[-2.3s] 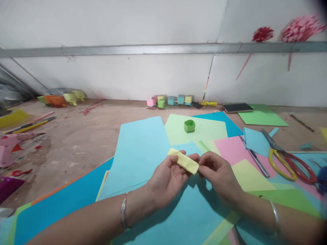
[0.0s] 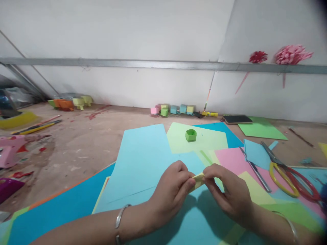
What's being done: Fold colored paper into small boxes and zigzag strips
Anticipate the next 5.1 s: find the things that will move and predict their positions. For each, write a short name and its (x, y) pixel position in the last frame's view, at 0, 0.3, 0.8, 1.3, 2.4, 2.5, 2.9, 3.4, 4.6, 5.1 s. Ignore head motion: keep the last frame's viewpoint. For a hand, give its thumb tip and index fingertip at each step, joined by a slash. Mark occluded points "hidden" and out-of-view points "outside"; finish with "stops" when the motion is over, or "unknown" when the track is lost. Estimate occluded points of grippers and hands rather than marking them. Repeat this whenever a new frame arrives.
yellow origami paper: (197, 180) (197, 180) (197, 189) (196, 180) (197, 178) (197, 178) (197, 180) (193, 189) (200, 182) (192, 187)
left hand: (195, 177)/(193, 192) (196, 178)/(193, 186) (195, 178)/(195, 187) (192, 178)/(194, 183) (190, 177)/(193, 177) (189, 175)/(193, 177) (186, 178)/(191, 183) (183, 185)/(188, 187) (207, 188)/(191, 185) (185, 191)/(172, 189)
right hand: (209, 176)/(206, 180) (203, 176)/(201, 170) (205, 177)/(206, 186) (203, 171)/(203, 180) (211, 169)/(211, 179) (212, 168)/(211, 179) (213, 168)/(212, 181) (199, 180)/(207, 187) (216, 197)/(202, 184) (217, 199)/(205, 180)

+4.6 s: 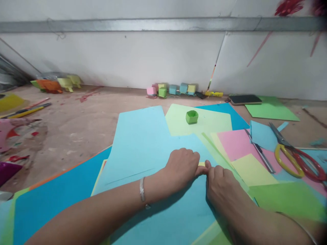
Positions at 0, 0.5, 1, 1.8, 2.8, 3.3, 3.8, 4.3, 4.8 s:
yellow origami paper: (201, 164) (193, 169) (195, 170) (192, 169) (195, 159) (196, 155) (196, 162) (193, 162) (192, 167)
left hand: (208, 170)/(191, 167) (185, 172)/(171, 170) (183, 171)/(172, 171) (182, 163)/(173, 172) (196, 160)/(199, 152) (190, 153)/(195, 150) (194, 156)/(199, 156) (198, 157)/(195, 154) (198, 151)/(196, 164)
right hand: (217, 178)/(203, 166) (218, 180)/(206, 162) (224, 192)/(206, 172) (205, 170)/(205, 168) (205, 156)/(201, 157) (209, 151)/(201, 139) (208, 155)/(208, 155) (205, 159)/(200, 155) (203, 157)/(198, 153)

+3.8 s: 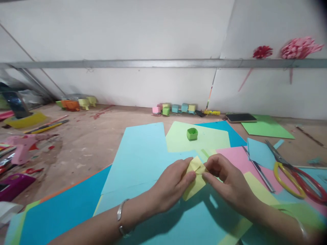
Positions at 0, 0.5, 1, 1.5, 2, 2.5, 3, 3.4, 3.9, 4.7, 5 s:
yellow origami paper: (195, 178) (192, 178) (192, 182) (197, 184) (195, 193) (194, 178) (197, 181) (194, 188) stops
left hand: (193, 172)/(198, 172) (196, 172)/(195, 170) (196, 166)/(196, 180) (199, 179)/(195, 184) (189, 184)/(189, 187) (181, 170)/(182, 152) (179, 172)/(184, 166) (177, 173)/(180, 174) (180, 175)/(183, 179) (173, 182)/(172, 188) (168, 184)/(167, 190)
right hand: (205, 171)/(206, 170) (204, 174)/(199, 171) (201, 173)/(197, 168) (209, 161)/(211, 166) (202, 172)/(200, 177) (205, 175)/(209, 180) (213, 175)/(217, 174) (204, 176)/(202, 177) (200, 179)/(202, 187) (214, 192)/(216, 200) (215, 194)/(217, 203)

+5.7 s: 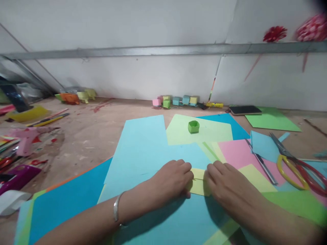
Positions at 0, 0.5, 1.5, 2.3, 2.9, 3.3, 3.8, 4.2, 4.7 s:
yellow origami paper: (198, 182) (197, 175) (193, 173) (194, 174) (190, 174) (193, 155) (183, 163) (190, 168) (188, 167)
left hand: (187, 195)/(184, 186) (186, 174)/(184, 178) (178, 175)/(169, 171) (173, 174)/(163, 169) (174, 175)/(167, 169) (182, 150)/(176, 149) (192, 163)/(189, 154) (190, 171)/(191, 155) (195, 171)/(196, 158)
right hand: (218, 182)/(213, 188) (205, 177)/(209, 183) (219, 177)/(219, 181) unknown

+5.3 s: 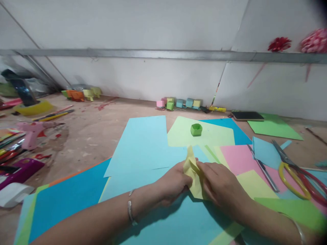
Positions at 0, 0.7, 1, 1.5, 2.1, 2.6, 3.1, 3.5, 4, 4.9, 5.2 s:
yellow origami paper: (194, 174) (197, 183) (197, 184) (195, 184) (195, 193) (203, 183) (198, 190) (204, 190) (209, 192) (199, 195) (198, 189)
left hand: (193, 186)/(201, 172) (198, 174)/(202, 174) (198, 175)/(202, 175) (201, 177)/(200, 174) (192, 177)/(198, 178) (196, 170)/(192, 167) (193, 176)/(195, 174) (201, 168)/(196, 171) (205, 174)/(198, 175) (191, 174)/(195, 174) (187, 170)/(191, 170)
right hand: (205, 175)/(197, 165) (204, 169)/(210, 174) (203, 171)/(208, 176) (203, 171)/(209, 176) (204, 172)/(206, 175) (206, 164)/(206, 165) (200, 172)/(207, 177) (206, 170)/(203, 173) (203, 172)/(205, 176) (202, 174)/(206, 181) (205, 175)/(205, 179)

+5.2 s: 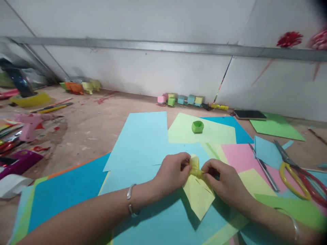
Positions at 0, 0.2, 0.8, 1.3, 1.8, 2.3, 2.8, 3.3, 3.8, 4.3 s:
yellow origami paper: (198, 186) (197, 188) (197, 196) (197, 198) (198, 198) (197, 193) (197, 189) (195, 191) (197, 190) (198, 194)
left hand: (187, 167)/(192, 167) (188, 167)/(192, 168) (194, 174)/(200, 177) (188, 175)/(191, 176) (191, 177)/(196, 178) (188, 174)/(195, 183) (194, 175)/(197, 182) (189, 167)/(195, 166) (188, 171)/(189, 170) (190, 175)/(192, 173)
right hand: (206, 172)/(206, 176) (204, 173)/(202, 178) (201, 173)/(204, 177) (205, 178)/(202, 178) (207, 175)/(205, 179) (216, 165)/(208, 164) (203, 174)/(202, 172) (202, 170)/(205, 172) (207, 174)/(205, 180) (204, 177)/(197, 181)

